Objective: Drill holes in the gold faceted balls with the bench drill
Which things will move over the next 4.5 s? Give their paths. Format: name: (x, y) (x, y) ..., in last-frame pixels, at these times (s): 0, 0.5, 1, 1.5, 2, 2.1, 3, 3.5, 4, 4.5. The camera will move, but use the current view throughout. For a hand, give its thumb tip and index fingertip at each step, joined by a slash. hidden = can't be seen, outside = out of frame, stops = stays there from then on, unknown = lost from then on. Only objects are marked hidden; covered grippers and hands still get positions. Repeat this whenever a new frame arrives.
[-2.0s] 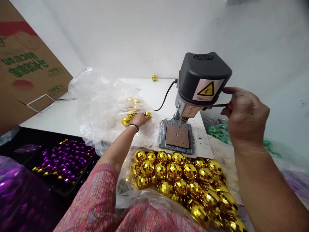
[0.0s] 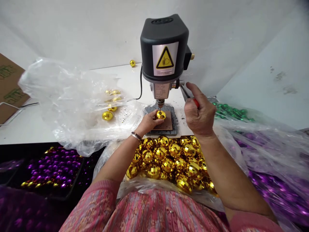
drill feed lever with red knob: (190, 99) (188, 84) (191, 76) (191, 80) (190, 81) (189, 81) (190, 82) (191, 93) (184, 97) (190, 77)
gold faceted ball: (161, 115) (160, 116) (162, 144) hidden hidden hidden hidden hidden hidden hidden
gold faceted ball: (107, 115) (107, 115) (107, 115) (110, 113) (130, 117) (139, 117) (159, 116) (160, 116) (160, 116) (155, 134)
left hand: (164, 120)/(161, 110) (163, 121)/(160, 114) (160, 160)/(166, 144) (112, 116)/(109, 114) (129, 119)/(132, 112) (139, 116)/(141, 109) (161, 122)/(161, 114) (162, 122)/(161, 110) (163, 122)/(162, 112) (156, 143)/(159, 132)
right hand: (189, 98)/(183, 83) (196, 75)/(186, 67) (201, 55)/(184, 62) (200, 64)/(184, 63) (199, 63)/(183, 67) (201, 61)/(183, 68) (198, 63)/(187, 78) (189, 93)/(180, 85) (187, 103)/(181, 91) (198, 58)/(184, 61)

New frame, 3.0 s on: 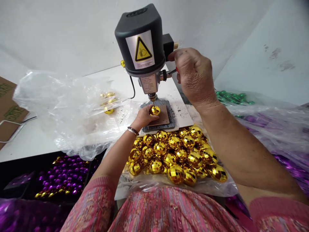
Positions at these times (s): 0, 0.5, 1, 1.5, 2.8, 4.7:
drill feed lever with red knob: (173, 72) (177, 83) (172, 88) (174, 67) (173, 73) (171, 70)
gold faceted ball: (155, 111) (156, 112) (155, 112) (150, 130) hidden hidden
gold faceted ball: (109, 110) (109, 110) (109, 110) (109, 110) (138, 112) (156, 111)
left hand: (158, 117)/(156, 109) (159, 118)/(157, 106) (159, 117)/(157, 107) (154, 138)/(156, 128) (142, 116)/(141, 108) (158, 117)/(156, 105)
right hand: (177, 52)/(170, 68) (175, 83)/(166, 77) (175, 94)/(169, 83) (178, 46)/(165, 52) (178, 58)/(166, 62) (176, 51)/(165, 57)

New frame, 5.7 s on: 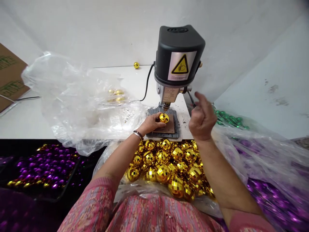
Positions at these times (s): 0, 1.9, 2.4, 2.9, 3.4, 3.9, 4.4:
drill feed lever with red knob: (192, 99) (199, 88) (197, 88) (198, 86) (199, 86) (196, 89) (197, 99)
gold faceted ball: (120, 99) (126, 108) (139, 117) (159, 118) (160, 118) (162, 118) (163, 119)
left hand: (166, 124)/(166, 116) (130, 111)/(130, 108) (140, 127)/(141, 112) (160, 123)/(156, 113) (160, 123)/(161, 113) (165, 124)/(166, 114) (165, 125)/(165, 115)
right hand: (198, 106)/(193, 91) (207, 80)/(196, 74) (209, 78)/(195, 74) (209, 73)/(194, 74) (207, 71)/(194, 79) (204, 87)/(193, 79) (199, 100)/(190, 88)

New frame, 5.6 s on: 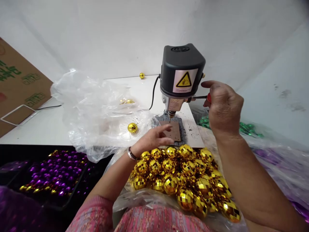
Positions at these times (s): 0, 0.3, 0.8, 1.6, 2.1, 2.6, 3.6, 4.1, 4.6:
drill feed lever with red knob: (203, 97) (203, 98) (203, 99) (203, 99) (204, 100) (204, 100) (205, 108) (202, 111) (203, 94)
gold faceted ball: (132, 128) (135, 125) (155, 123) (164, 123) (168, 124) (171, 126) (169, 125) (168, 125) (167, 125)
left hand: (172, 141)/(172, 126) (137, 127)/(135, 123) (157, 122)/(154, 121) (166, 128)/(162, 119) (167, 131)/(166, 118) (172, 131)/(168, 119) (171, 131)/(169, 121) unknown
right hand: (211, 84)/(198, 84) (212, 86)/(199, 86) (213, 89)/(199, 90) (213, 90)/(198, 92) (212, 91)/(199, 94) (212, 92)/(198, 95) (204, 106)/(194, 102) (202, 113)/(196, 101) (211, 78)/(200, 78)

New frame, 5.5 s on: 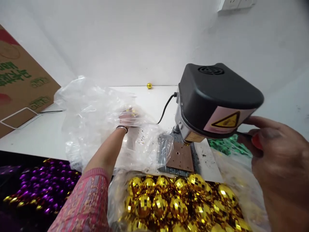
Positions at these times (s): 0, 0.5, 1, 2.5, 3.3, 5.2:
drill feed lever with red knob: (249, 137) (248, 138) (246, 140) (241, 141) (243, 142) (252, 145)
gold faceted ball: hidden hidden hidden (142, 145) (134, 148) hidden
gold faceted ball: hidden hidden hidden (132, 160) (154, 153) (154, 153)

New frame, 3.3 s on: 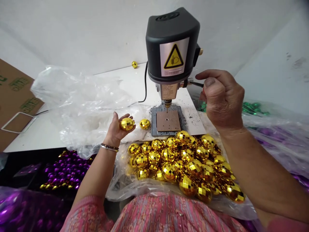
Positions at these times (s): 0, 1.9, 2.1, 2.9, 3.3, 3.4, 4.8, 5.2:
drill feed lever with red knob: (197, 84) (204, 84) (203, 91) (195, 89) (200, 77) (200, 78) (201, 81) (201, 81)
gold faceted ball: (127, 124) hidden (166, 116) (168, 116) (171, 140) (178, 150) stops
gold faceted ball: (145, 124) (145, 124) (145, 124) (145, 124) (145, 124) (145, 124) (162, 115) (167, 116)
right hand: (205, 78)/(193, 79) (202, 82)/(192, 83) (199, 90)/(190, 89) (201, 91)/(192, 83) (209, 57)/(193, 63) (209, 59)/(192, 65) (209, 63)/(194, 74) (210, 65)/(194, 74)

